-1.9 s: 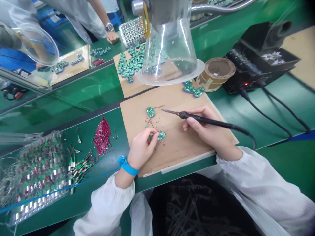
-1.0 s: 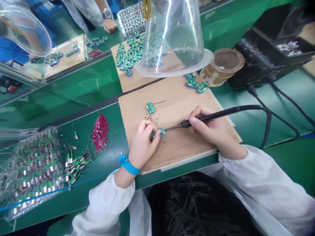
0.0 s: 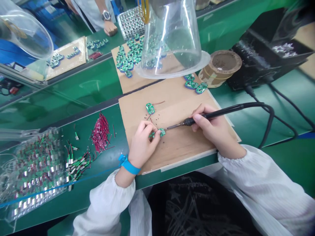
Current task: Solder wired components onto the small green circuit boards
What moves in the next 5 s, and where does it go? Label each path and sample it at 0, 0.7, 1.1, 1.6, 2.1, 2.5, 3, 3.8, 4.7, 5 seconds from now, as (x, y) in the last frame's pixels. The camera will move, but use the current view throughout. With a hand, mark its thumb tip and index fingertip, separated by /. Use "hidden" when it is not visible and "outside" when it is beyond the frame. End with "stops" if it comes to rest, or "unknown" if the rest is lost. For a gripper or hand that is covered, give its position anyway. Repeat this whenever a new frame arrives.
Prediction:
black soldering iron: (201, 118) (199, 120) (198, 121) (200, 119) (201, 119) (199, 120) (198, 121) (207, 110) (177, 118) (169, 119)
small green circuit board: (161, 132) (161, 132) (160, 133) (160, 133) (161, 131) (160, 130) (160, 131) (162, 145) (33, 91) (33, 91)
small green circuit board: (150, 108) (150, 108) (150, 108) (150, 108) (150, 108) (150, 108) (150, 108) (150, 108) (160, 115) (163, 119)
left hand: (158, 132)/(157, 135) (158, 134)/(157, 137) (157, 134)/(157, 137) (157, 134)/(157, 136) (159, 133)/(159, 136) (158, 134)/(158, 136) (159, 133)/(158, 136) (156, 147)/(160, 145) (157, 122)/(158, 124) (159, 123)/(160, 125)
right hand: (193, 114)/(196, 121) (188, 120)/(191, 124) (187, 120)/(191, 125) (192, 117)/(195, 123) (193, 116)/(195, 123) (190, 117)/(193, 124) (188, 120)/(190, 125) (203, 106)/(198, 108) (167, 127)/(166, 115) (163, 125)/(159, 115)

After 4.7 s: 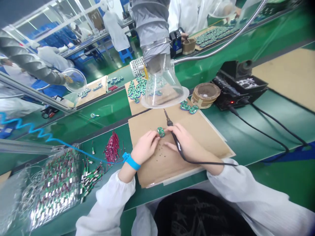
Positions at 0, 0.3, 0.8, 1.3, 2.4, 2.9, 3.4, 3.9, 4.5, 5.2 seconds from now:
black soldering iron: (174, 134) (168, 135) (171, 135) (172, 137) (198, 131) (197, 133) (198, 130) stops
small green circuit board: (161, 132) (163, 135) (165, 141) stops
left hand: (158, 138)/(159, 140) (160, 139)/(161, 141) (162, 140)/(161, 141) (164, 140)/(164, 141) (167, 140)/(164, 142) stops
right hand: (167, 142)/(165, 132) (163, 140)/(159, 132) (168, 145)/(162, 135) (166, 145)/(163, 135) (191, 129)/(192, 132) (188, 132)/(190, 135) (191, 127)/(193, 132) (189, 129)/(190, 133) (189, 129)/(191, 133) (191, 127)/(193, 132)

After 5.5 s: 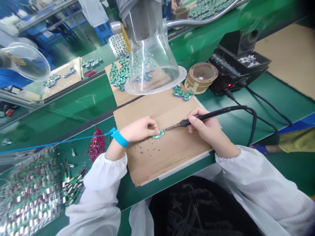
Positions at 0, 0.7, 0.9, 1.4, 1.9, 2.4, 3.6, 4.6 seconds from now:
black soldering iron: (197, 119) (209, 113) (202, 115) (185, 122) (156, 126) (155, 125) (156, 128) (173, 121)
small green circuit board: (158, 134) (153, 151) (101, 131) (67, 132) (24, 134) stops
left hand: (160, 133)/(157, 134) (148, 155)/(146, 152) (98, 137)/(96, 128) (105, 142)/(101, 141) (111, 141)/(110, 145) (112, 144)/(110, 147) (145, 134)/(144, 135) (144, 138)/(143, 141)
right hand: (188, 116)/(188, 121) (197, 110)/(190, 106) (192, 111)/(186, 106) (183, 126)/(176, 123) (152, 132)/(145, 126) (150, 133)/(144, 124) (151, 137)/(143, 126) (166, 118)/(171, 122)

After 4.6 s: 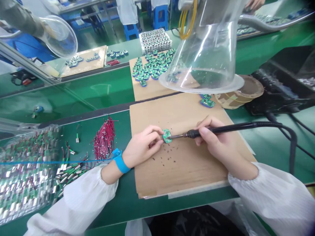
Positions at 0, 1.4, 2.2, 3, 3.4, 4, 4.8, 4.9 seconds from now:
black soldering iron: (207, 132) (206, 135) (206, 135) (205, 135) (205, 136) (204, 135) (175, 129) (171, 132)
left hand: (161, 142)/(158, 146) (161, 141)/(158, 145) (161, 141)/(158, 145) (161, 141)/(157, 145) (161, 141)/(157, 145) (160, 140)/(157, 145) (136, 126)/(135, 122) (104, 124)/(102, 121)
right hand: (200, 126)/(201, 132) (197, 131)/(199, 137) (197, 131)/(199, 137) (195, 132)/(197, 137) (194, 133)/(196, 138) (194, 132)/(195, 137) (171, 137)/(163, 130) (169, 137)/(160, 132)

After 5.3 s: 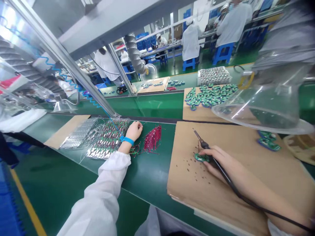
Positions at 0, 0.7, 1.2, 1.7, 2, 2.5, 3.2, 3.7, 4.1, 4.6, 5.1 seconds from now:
black soldering iron: (214, 158) (230, 162) (228, 161) (246, 163) (270, 160) (263, 164) (263, 165) (262, 164) (262, 163) (267, 163) (269, 164)
small green circuit board: (201, 157) (216, 158) (214, 156) stops
short red wire: (196, 148) (203, 144) (203, 143) (201, 143) (202, 143) hidden hidden hidden hidden hidden hidden
small wired connector component: hidden hidden (206, 161) (200, 157) (196, 155) stops
left hand: (143, 127)/(143, 128) (208, 158)/(204, 159) (208, 159)/(206, 160) (205, 153)/(201, 155) (205, 155)/(203, 158) stops
right hand: (207, 163)/(201, 156) (212, 159)/(212, 157) (213, 159)/(212, 159) (225, 159)/(221, 155) (256, 156)/(257, 157) (249, 156)/(250, 164) (249, 158)/(250, 164) (249, 156)/(252, 164) (248, 157)/(251, 165) (257, 155)/(259, 163) (255, 156)/(257, 164)

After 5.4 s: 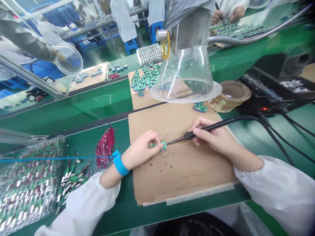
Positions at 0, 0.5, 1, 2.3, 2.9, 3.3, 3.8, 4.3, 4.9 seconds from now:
black soldering iron: (201, 131) (200, 132) (203, 130) (204, 123) (198, 119) (174, 140) (169, 136) (173, 133) (193, 127)
small green circuit board: (163, 146) (164, 146) (164, 145) (26, 128) stops
small green circuit board: (200, 108) (200, 108) (200, 108) (200, 108) (179, 127) (165, 139) (163, 137) stops
left hand: (163, 145)/(159, 148) (163, 144)/(159, 148) (163, 144)/(159, 148) (90, 129)/(85, 117) (114, 132)/(115, 132) (114, 129)/(114, 130) (145, 142)/(146, 140) (158, 140)/(159, 140) (160, 141)/(158, 144)
right hand: (191, 129)/(195, 134) (190, 131)/(193, 135) (192, 127)/(196, 133) (198, 121)/(195, 121) (190, 120)/(184, 116) (170, 143)/(162, 141) (171, 142)/(158, 136) (170, 143)/(160, 132) (180, 126)/(177, 125)

